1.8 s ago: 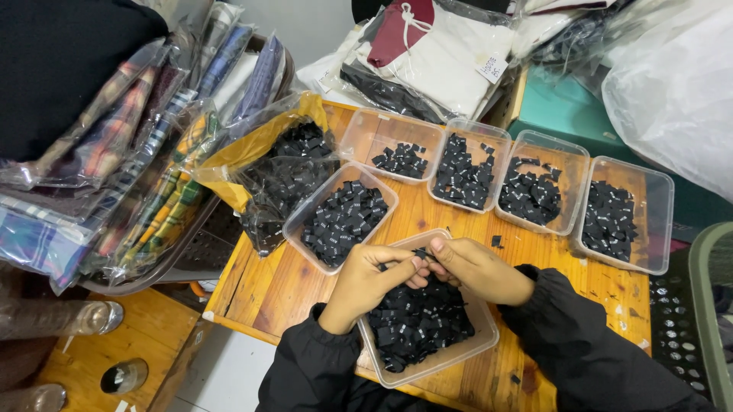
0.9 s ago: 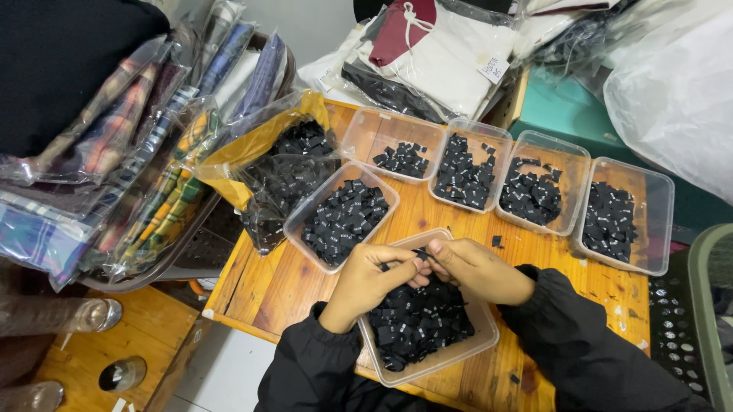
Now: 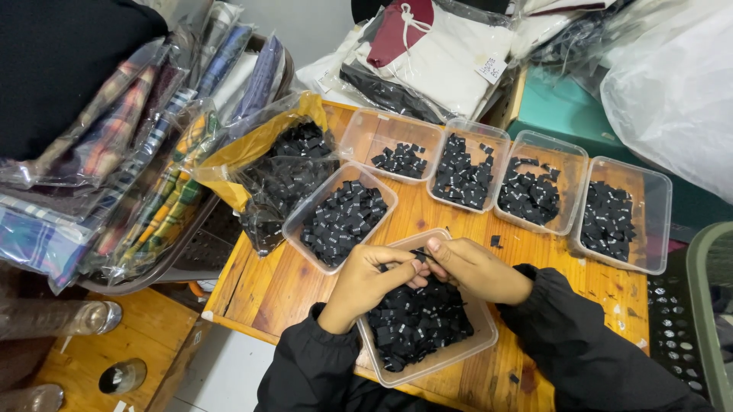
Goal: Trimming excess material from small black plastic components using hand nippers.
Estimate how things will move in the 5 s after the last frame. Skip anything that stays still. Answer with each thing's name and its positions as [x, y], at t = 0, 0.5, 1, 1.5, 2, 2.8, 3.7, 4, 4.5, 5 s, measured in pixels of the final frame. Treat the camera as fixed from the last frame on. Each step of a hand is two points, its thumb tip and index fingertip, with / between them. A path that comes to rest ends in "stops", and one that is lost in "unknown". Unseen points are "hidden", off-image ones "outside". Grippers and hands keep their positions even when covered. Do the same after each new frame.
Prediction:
black hand nippers: [431, 255] [433, 253] [433, 254] [428, 257] [437, 230] [552, 177] hidden hidden [436, 260] [445, 265]
clear plastic tub of black pieces: [424, 311] [424, 311] [424, 311] [424, 311] [424, 311] [424, 305] [412, 302] [411, 304] [419, 307] [421, 309]
small black tag: hidden hidden hidden hidden hidden hidden hidden hidden [405, 254] [413, 266]
left hand: [422, 264]/[430, 263] [415, 257]/[428, 259] [416, 254]/[426, 260] [422, 259]/[429, 265] [416, 259]/[427, 261] [385, 231]/[425, 238] [380, 233]/[420, 230] [380, 234]/[423, 237] [399, 250]/[409, 239] [410, 274]/[416, 274]
right hand: [429, 236]/[445, 279] [436, 228]/[440, 273] [434, 228]/[439, 274] [426, 235]/[443, 280] [444, 221]/[429, 250] [528, 181]/[542, 198] [415, 301]/[394, 292] [418, 290]/[410, 292] [412, 268]/[410, 275] [419, 261]/[415, 271]

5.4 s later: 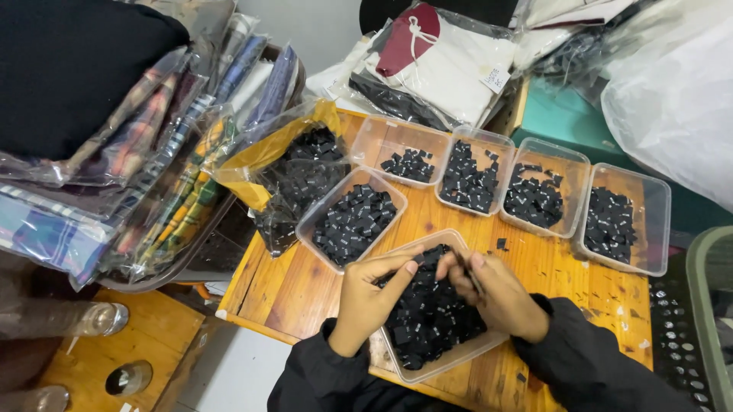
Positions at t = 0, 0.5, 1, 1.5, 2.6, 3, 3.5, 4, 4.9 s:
black hand nippers: [472, 278] [450, 296] [448, 292] [449, 287] [464, 269] [468, 268] [467, 267] [456, 287] [442, 289]
small black tag: [418, 260] [428, 273] [428, 273] [428, 272] [431, 274] [436, 280] [437, 282] [427, 278] [430, 281]
left hand: [416, 264]/[423, 252] [425, 276]/[435, 285] [424, 277]/[431, 274] [424, 277]/[431, 272] [426, 279]/[425, 270] [431, 283]/[431, 284] [446, 295]/[443, 281] [425, 282]/[426, 279] [430, 285]/[430, 285]
right hand: [470, 251]/[436, 279] [442, 275]/[440, 307] [441, 272]/[444, 304] [444, 266]/[450, 302] [436, 273]/[437, 281] [441, 277]/[437, 272] [439, 272]/[441, 281] [447, 261]/[445, 304] [437, 268]/[450, 307]

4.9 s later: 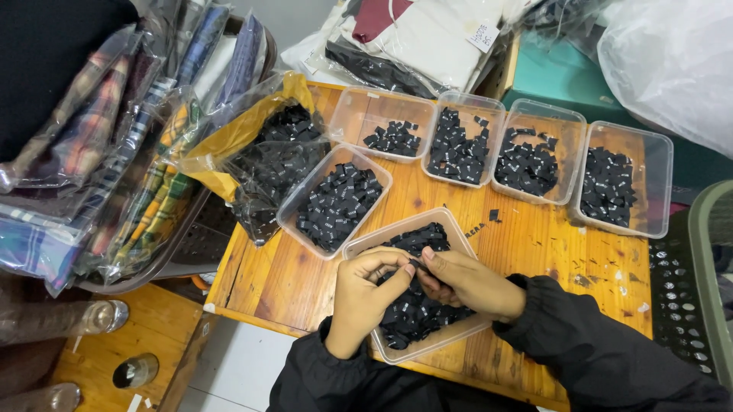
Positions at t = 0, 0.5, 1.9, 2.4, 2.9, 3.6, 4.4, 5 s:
black hand nippers: [427, 270] [426, 270] [426, 270] [428, 268] [450, 241] [552, 185] [664, 147] [625, 165]
clear plastic tub of black pieces: [416, 285] [416, 285] [416, 285] [416, 285] [416, 285] [416, 285] [416, 285] [432, 286]
small black tag: [413, 263] [413, 263] [415, 264] [416, 262] [415, 257] [501, 200] [629, 161] hidden
left hand: [414, 267]/[414, 267] [411, 268]/[412, 267] [414, 270]/[414, 271] [415, 268]/[415, 267] [411, 260]/[421, 254] [420, 278]/[430, 265] [428, 284]/[436, 270] [391, 253]/[409, 234]
right hand: [421, 248]/[437, 288] [421, 249]/[439, 287] [421, 248]/[441, 285] [424, 243]/[444, 281] [419, 251]/[422, 259] [512, 193]/[502, 200] [634, 156]/[635, 167] [596, 160]/[596, 171]

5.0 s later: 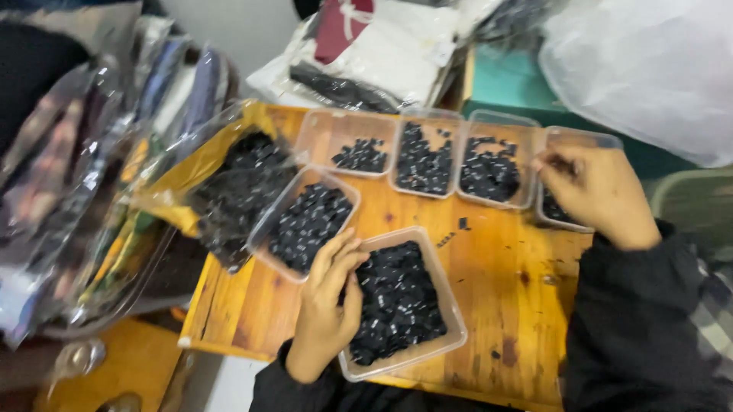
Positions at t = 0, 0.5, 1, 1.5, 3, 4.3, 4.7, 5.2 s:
black hand nippers: [565, 167] hidden hidden hidden hidden hidden [401, 294] [426, 251]
clear plastic tub of black pieces: [396, 302] [375, 303] [380, 303] stops
left hand: [350, 275]/[365, 255] [321, 273]/[338, 264] [330, 272]/[347, 261] [349, 270]/[350, 261] [338, 277]/[355, 274] [356, 308]/[356, 307] [356, 285]/[354, 292] [353, 282]/[356, 255]
right hand: [539, 164]/[541, 175] [374, 314]/[373, 309] [380, 311]/[376, 304] [389, 316]/[382, 310] [375, 274]/[361, 282] [391, 314]/[384, 307] [377, 307]/[361, 306] [388, 267]/[386, 271]

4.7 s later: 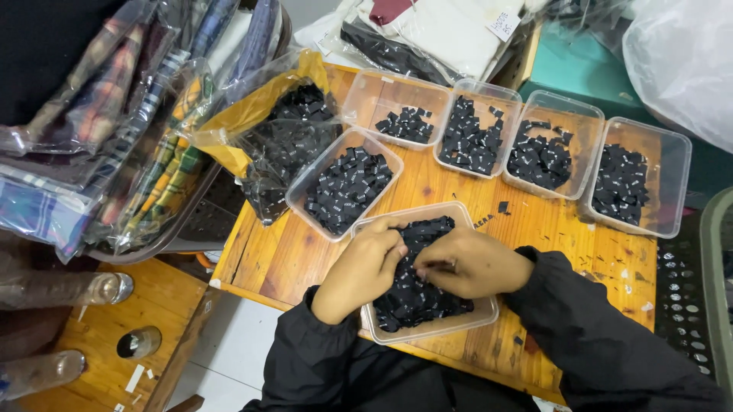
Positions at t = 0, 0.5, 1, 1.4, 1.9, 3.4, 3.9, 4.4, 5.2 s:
black hand nippers: [450, 265] [484, 226] [465, 239] [465, 240] [461, 243] [429, 258] [429, 257] [430, 256] [459, 239]
small black tag: hidden [439, 233] [432, 252] [427, 254] [424, 260] [421, 255] [422, 256] [422, 254] [425, 251]
left hand: [405, 250]/[401, 257] [407, 244]/[414, 219] [429, 259]/[418, 265] [427, 259]/[428, 251] [423, 262]/[421, 269] [423, 260]/[427, 261] [424, 261]/[431, 260] [421, 260]/[427, 258] [423, 255]/[424, 246]
right hand: [424, 274]/[408, 270] [441, 237]/[439, 240] [428, 257]/[428, 257] [421, 258]/[433, 265] [424, 256]/[425, 261] [425, 242]/[440, 278] [425, 242]/[445, 278] [426, 240]/[444, 275] [427, 251]/[429, 253]

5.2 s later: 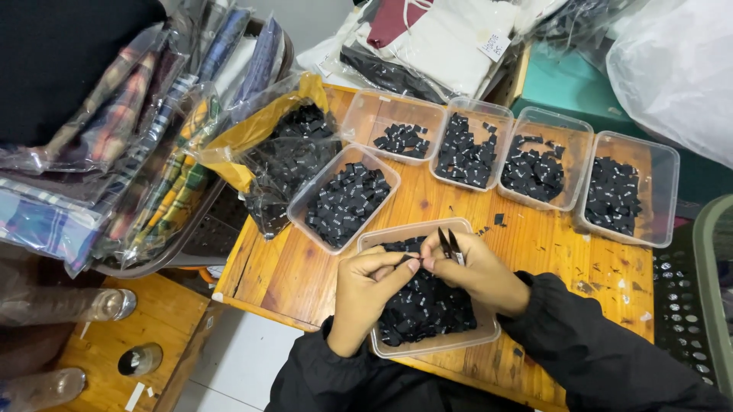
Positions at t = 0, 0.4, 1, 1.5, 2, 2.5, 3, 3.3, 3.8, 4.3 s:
black hand nippers: [452, 248] [450, 247] [439, 269] [439, 271] [438, 272] [438, 272] [437, 273] [437, 273] [446, 237] [473, 231]
small black tag: [419, 260] [424, 261] [417, 254] [418, 256] [418, 257] [417, 256] [418, 258] [417, 258] [414, 252] [435, 243]
left hand: [417, 264]/[418, 256] [424, 266]/[426, 266] [418, 256]/[426, 276] [416, 260]/[422, 260] [417, 260]/[421, 260] [416, 261]/[420, 263] [417, 263]/[421, 265] [419, 263]/[419, 257] [409, 260]/[418, 252] [415, 265]/[427, 256]
right hand: [422, 260]/[423, 262] [423, 257]/[426, 263] [430, 248]/[424, 282] [426, 250]/[432, 280] [425, 250]/[434, 281] [425, 251]/[436, 280] [424, 252]/[435, 281] [422, 247]/[436, 280] [436, 238]/[421, 243] [441, 245]/[445, 244]

